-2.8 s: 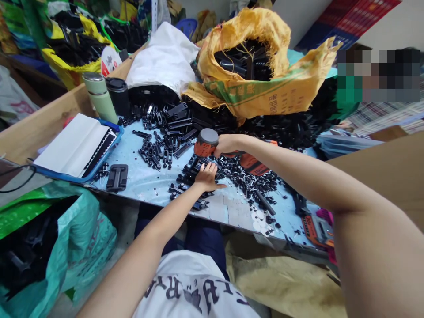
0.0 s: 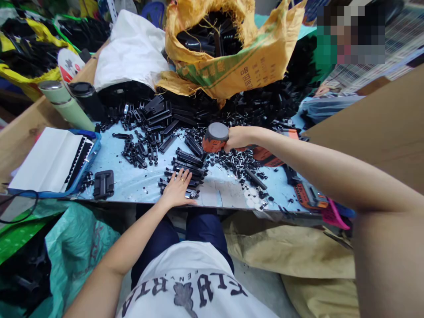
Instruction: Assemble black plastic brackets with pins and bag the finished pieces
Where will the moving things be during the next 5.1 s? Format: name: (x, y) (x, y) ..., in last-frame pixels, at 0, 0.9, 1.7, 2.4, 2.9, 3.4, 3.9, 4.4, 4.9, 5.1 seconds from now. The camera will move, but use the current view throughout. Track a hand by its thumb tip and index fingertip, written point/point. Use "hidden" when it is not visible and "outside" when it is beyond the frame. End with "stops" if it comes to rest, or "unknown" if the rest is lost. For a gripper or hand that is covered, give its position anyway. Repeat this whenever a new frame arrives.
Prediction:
orange cordless drill: (232, 144) (229, 162) (220, 181) (303, 179) (300, 181) stops
bunch of assembled black brackets: (185, 170) (185, 170) (185, 170) (185, 170) (185, 170) (183, 174) (184, 181) outside (14, 292) hidden
right hand: (224, 153)/(228, 151) (223, 173)/(224, 168) (218, 196)/(216, 190) (292, 166)/(295, 166) (250, 149)/(252, 146) (195, 158)/(193, 145) (187, 179)/(183, 165) outside/(11, 231) (110, 223)/(115, 205) (160, 203)/(161, 196)

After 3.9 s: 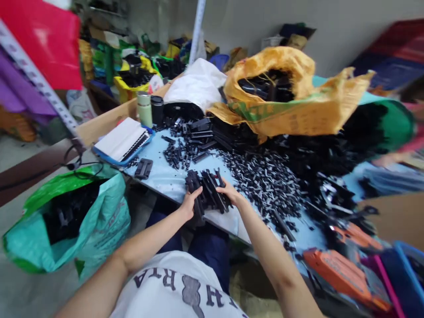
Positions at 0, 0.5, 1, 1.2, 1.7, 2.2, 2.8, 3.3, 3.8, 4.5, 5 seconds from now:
bunch of assembled black brackets: (208, 192) (71, 192) (73, 210) hidden hidden hidden hidden hidden hidden hidden hidden
long black plastic channel piece: hidden hidden hidden hidden (202, 157) (202, 157) (202, 157) (202, 157) (216, 173) (227, 208) (228, 211)
short black plastic link: hidden hidden hidden hidden hidden hidden (155, 132) (157, 128) (176, 150) (215, 193) (215, 195)
left hand: (201, 189)/(201, 187) (60, 176)/(76, 184) unknown
right hand: (214, 189)/(212, 178) (71, 181)/(91, 169) (145, 194)/(150, 184) (184, 199)/(185, 195) (223, 211)/(223, 208) (226, 213)/(226, 210) (226, 213)/(225, 211) (209, 165)/(203, 161) (217, 177)/(220, 169) (226, 208)/(226, 199) (232, 199)/(227, 190)

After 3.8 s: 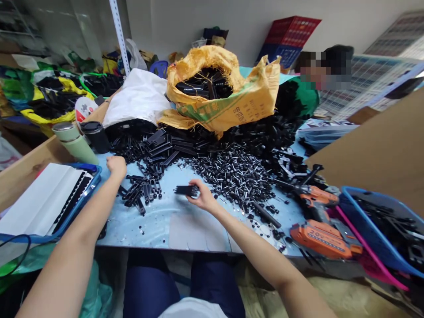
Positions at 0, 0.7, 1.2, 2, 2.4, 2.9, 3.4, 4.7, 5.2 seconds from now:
long black plastic channel piece: (186, 190) (211, 225) (213, 234) (201, 231) (205, 237) (194, 229) (191, 234) (200, 229) (197, 228)
short black plastic link: (135, 179) (194, 213) (193, 222) (192, 219) (197, 223) (202, 229) (208, 234) (189, 239) (186, 238)
forked black plastic arm: hidden hidden hidden hidden hidden (292, 164) (227, 249) (231, 241) (231, 241)
left hand: (125, 161)/(121, 162) (193, 215)/(196, 208) (199, 226)/(201, 213) (193, 226)/(195, 213) (196, 232)/(206, 228) (191, 233)/(196, 224) (222, 241)/(221, 221) (210, 195)/(213, 196) (183, 219)/(184, 222)
right hand: (188, 196)/(188, 186) (209, 229)/(206, 217) (211, 222)/(203, 210) (199, 229)/(192, 213) (277, 180)/(275, 177) (285, 173)/(287, 174) (231, 258)/(222, 256) (226, 211)/(220, 205) (233, 206)/(229, 204)

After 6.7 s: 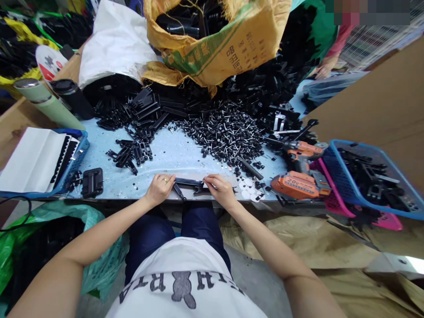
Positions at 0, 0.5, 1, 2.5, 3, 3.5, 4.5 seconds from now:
long black plastic channel piece: (188, 183) (196, 185) (207, 224) (178, 154) stops
short black plastic link: (179, 192) (184, 204) (193, 223) hidden hidden hidden hidden
forked black plastic arm: (207, 188) (204, 190) (220, 233) (184, 153) (179, 151) stops
left hand: (172, 184)/(177, 177) (193, 195)/(198, 183) (190, 203)/(190, 210) (187, 159)/(183, 148) (161, 159)/(157, 149) (163, 164)/(160, 153) (171, 179)/(173, 173)
right hand: (208, 181)/(203, 181) (205, 195)/(201, 183) (227, 208)/(219, 211) (200, 121)/(196, 118) (373, 144)/(382, 140) (180, 113)/(175, 107) (201, 187)/(205, 172)

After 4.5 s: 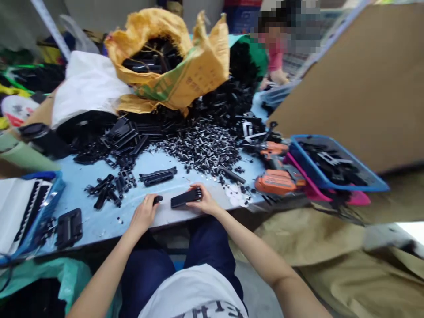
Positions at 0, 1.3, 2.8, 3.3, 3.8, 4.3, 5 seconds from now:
long black plastic channel piece: (185, 198) (192, 201) (188, 197) (187, 201) (181, 193) (182, 204) (175, 205)
short black plastic link: (157, 200) (159, 208) (163, 207) (169, 198) (173, 191) (169, 194) hidden
left hand: (158, 204)/(159, 197) (167, 215)/(163, 208) (166, 211)/(163, 204) (172, 199)/(174, 189) (170, 194)/(170, 183) (178, 205)/(188, 197) (173, 204)/(178, 198)
right hand: (188, 206)/(190, 190) (202, 212)/(205, 201) (187, 204)/(183, 193) (178, 195)/(174, 184) (176, 198)/(172, 181) (212, 148)/(212, 144) (242, 128)/(246, 126)

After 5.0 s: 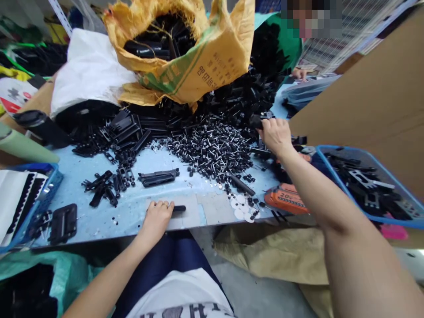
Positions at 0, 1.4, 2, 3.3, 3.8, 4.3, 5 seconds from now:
long black plastic channel piece: (172, 209) (165, 214) (178, 207) stops
short black plastic link: hidden (179, 209) (168, 223) (167, 221) hidden hidden hidden
forked black plastic arm: (259, 122) (191, 213) (203, 211) (199, 209) (200, 206) (203, 209) (207, 217)
left hand: (169, 210)/(175, 204) (186, 221)/(181, 207) (193, 176)/(195, 175) (157, 212)/(162, 206) (187, 219)/(189, 205) (180, 226)/(178, 228) (170, 218)/(165, 223)
right hand: (258, 130)/(262, 127) (194, 216)/(195, 212) (206, 180)/(206, 178) (193, 203)/(190, 205) (191, 206)/(187, 202) (195, 216)/(190, 201) (158, 215)/(149, 210)

